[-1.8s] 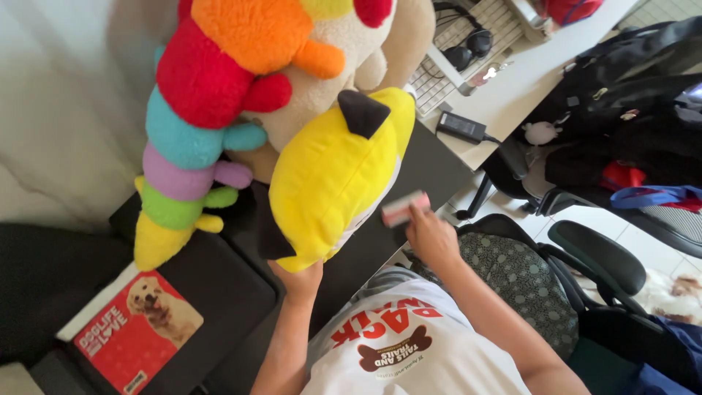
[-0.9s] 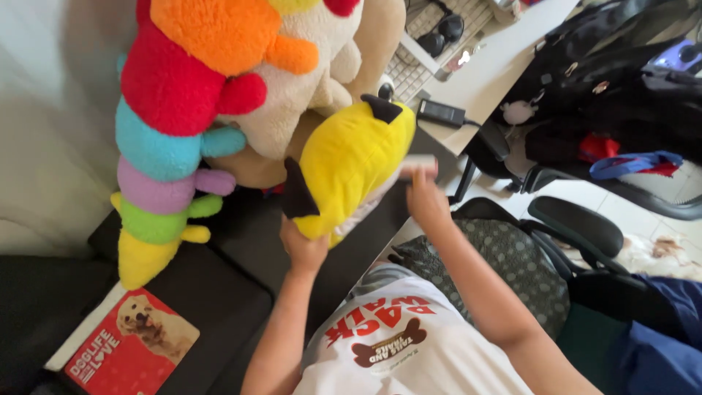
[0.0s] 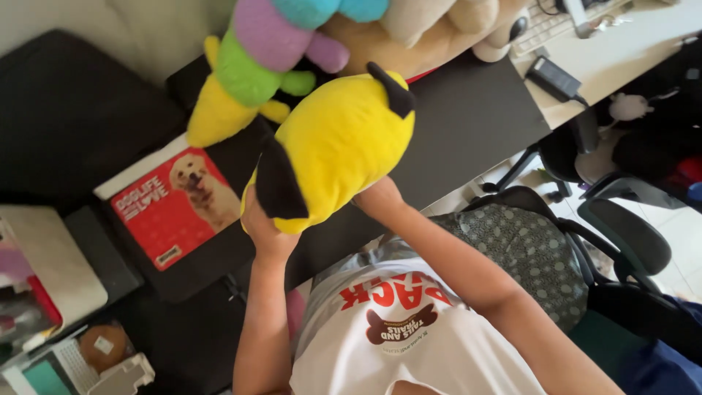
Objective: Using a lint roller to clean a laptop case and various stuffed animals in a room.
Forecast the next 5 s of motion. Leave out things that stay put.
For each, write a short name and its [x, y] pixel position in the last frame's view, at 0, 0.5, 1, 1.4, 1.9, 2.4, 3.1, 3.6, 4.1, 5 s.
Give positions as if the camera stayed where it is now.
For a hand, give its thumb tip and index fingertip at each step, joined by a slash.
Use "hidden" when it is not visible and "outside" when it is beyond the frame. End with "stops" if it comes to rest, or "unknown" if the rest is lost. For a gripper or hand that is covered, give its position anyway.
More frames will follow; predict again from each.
pink lint roller: [418, 171] [385, 165] [378, 169] stops
yellow dog-face plush pillow: [335, 151] [332, 145] [353, 128] [334, 131] [390, 155] [417, 148] [466, 125] [456, 109] [469, 94] [477, 97]
left hand: [305, 196]/[267, 171] [294, 199]/[266, 176] [306, 179]/[289, 162] [296, 189]/[261, 160] [350, 161]/[350, 148] [412, 129]/[409, 99] [334, 135]/[320, 120] [382, 168]/[358, 151] [465, 148]/[464, 130] [372, 196]/[368, 196]
right hand: [353, 189]/[348, 180] [384, 199]/[392, 167] [414, 135]/[423, 107] [404, 129]/[400, 101] [454, 142]/[481, 98] [473, 148]/[486, 73] [521, 129]/[515, 85] [533, 105]/[510, 76] [534, 73]/[511, 50] [396, 216]/[392, 190]

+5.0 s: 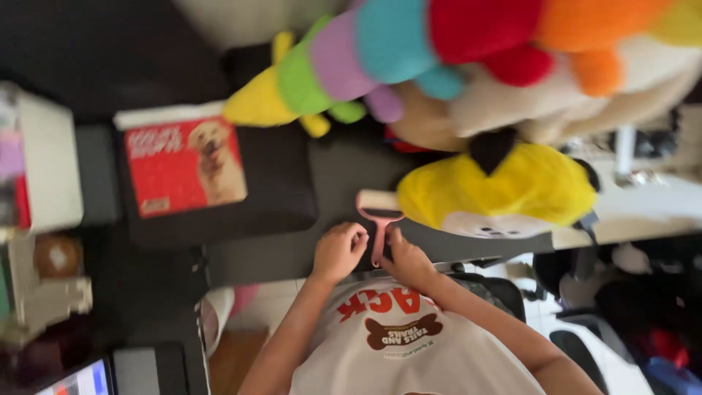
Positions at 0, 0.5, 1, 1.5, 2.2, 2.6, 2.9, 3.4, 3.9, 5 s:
pink lint roller: [381, 212] [374, 148] [294, 223] [266, 168] [354, 169] [361, 166] [339, 187] [292, 209] [266, 165] [205, 241]
rainbow caterpillar plush: [472, 27] [472, 27] [472, 27] [472, 27] [513, 17] [553, 3] [539, 4] [408, 61] stops
left hand: [365, 238]/[362, 236] [315, 267]/[313, 260] [218, 207]/[214, 194] [185, 199]/[190, 181] [286, 125]/[250, 84] [326, 122]/[306, 97] [317, 148]/[292, 121] [235, 215]/[220, 207] [215, 219]/[212, 205] [170, 263]/[174, 251]
right hand: [379, 263]/[386, 236] [354, 136]/[346, 138] [314, 247]/[317, 236] [273, 197]/[277, 180] [353, 200]/[358, 193] [362, 194]/[365, 186] [341, 214]/[350, 200] [316, 231]/[318, 209] [269, 194]/[275, 185] [226, 253]/[226, 232]

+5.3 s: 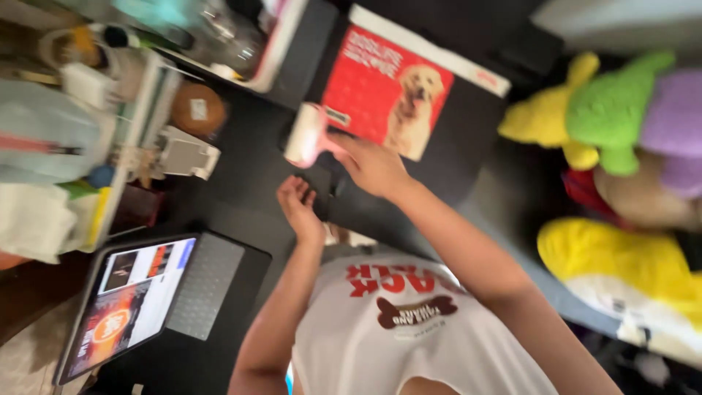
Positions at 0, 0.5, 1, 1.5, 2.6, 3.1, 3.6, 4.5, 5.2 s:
pink lint roller: [309, 136] [442, 215] [457, 257] [421, 211] [435, 240] [519, 187] [479, 273] [371, 230] [351, 218]
black cable: [336, 192] [336, 192] [336, 192] [336, 192] [336, 192] [336, 192] [336, 192] [336, 192] [279, 149]
left hand: [288, 188]/[292, 179] [332, 170]/[335, 165] [372, 178]/[381, 176] [356, 170]/[388, 172] [373, 175]/[392, 173] [409, 203]/[420, 219] [419, 223]/[424, 219] [332, 181]/[328, 181] [321, 168]/[321, 169]
right hand: [344, 161]/[339, 140] [464, 248]/[464, 225] [478, 288]/[478, 269] [424, 245]/[424, 229] [455, 267]/[458, 247] [501, 212]/[517, 212] [489, 298]/[495, 281] [395, 246]/[392, 225] [371, 238]/[372, 216]

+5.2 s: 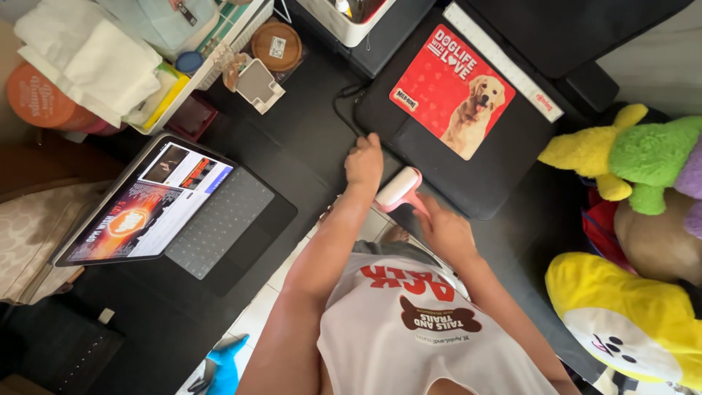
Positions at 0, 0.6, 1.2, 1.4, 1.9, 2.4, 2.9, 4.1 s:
pink lint roller: [400, 191] [390, 183] [389, 180] [379, 178] [356, 158] [324, 153] [259, 144] [363, 177]
black cable: [344, 110] [343, 116] [298, 150] [287, 166] [276, 173] [287, 197] [308, 236] [266, 156]
left hand: [369, 145]/[369, 145] [361, 150]/[359, 151] [294, 187]/[288, 183] [307, 194]/[298, 198] [300, 203]/[297, 205] [294, 216]/[301, 217] [324, 249]/[317, 242] [287, 175]/[289, 166]
right hand: [417, 214]/[421, 195] [406, 209]/[407, 197] [411, 204]/[413, 193] [401, 204]/[403, 191] [373, 179]/[382, 170] [343, 169]/[353, 161] [276, 167]/[285, 156] [381, 201]/[386, 183]

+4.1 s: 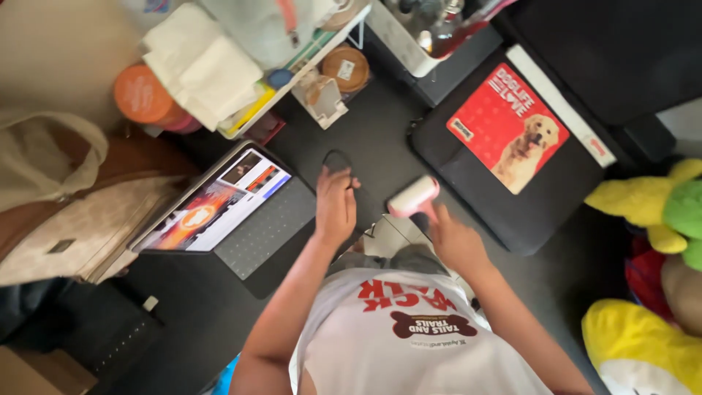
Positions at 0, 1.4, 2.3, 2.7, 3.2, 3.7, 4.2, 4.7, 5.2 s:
pink lint roller: [415, 199] [418, 187] [414, 165] [421, 193] [471, 199] [417, 199] [421, 187] stops
black cable: [342, 170] [381, 216] [389, 217] [394, 217] [406, 187] [386, 196] [406, 231] [393, 173] [388, 178]
left hand: [349, 189]/[353, 181] [476, 225]/[475, 204] [482, 236]/[482, 210] [468, 233]/[470, 210] [415, 194]/[412, 175] [369, 192]/[369, 186] [383, 231]/[381, 215] [339, 237]/[337, 228] [399, 209]/[396, 208]
right hand: [431, 224]/[437, 207] [433, 217]/[427, 189] [407, 200]/[417, 163] [448, 230]/[458, 196] [494, 228]/[478, 228] [437, 229]/[439, 212] [401, 221]/[413, 173] [404, 201]/[409, 208] [418, 198]/[416, 188]

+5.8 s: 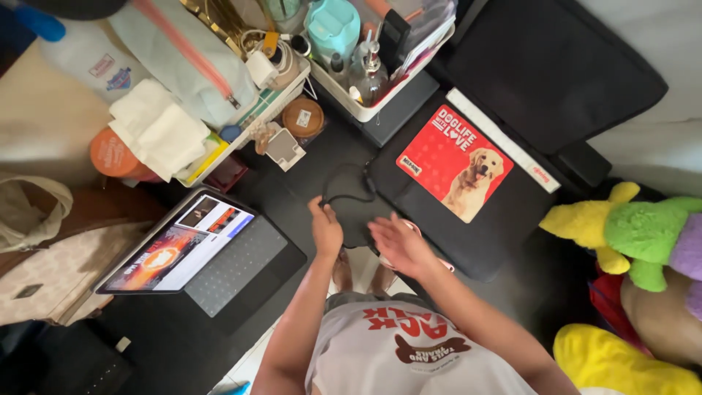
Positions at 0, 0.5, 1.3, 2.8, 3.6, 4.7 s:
pink lint roller: [408, 241] [400, 253] [403, 243] [318, 330] [296, 337] [254, 368]
black cable: [349, 195] [345, 198] [359, 197] [351, 218] stops
left hand: [329, 204]/[323, 196] [322, 209]/[319, 200] [364, 228]/[358, 212] [329, 346]/[311, 335] [259, 360]/[247, 338] [210, 392]/[202, 368]
right hand: [395, 216]/[380, 218] [397, 194]/[379, 194] [406, 265]/[419, 242] [339, 387]/[332, 388] [300, 375]/[297, 340] outside

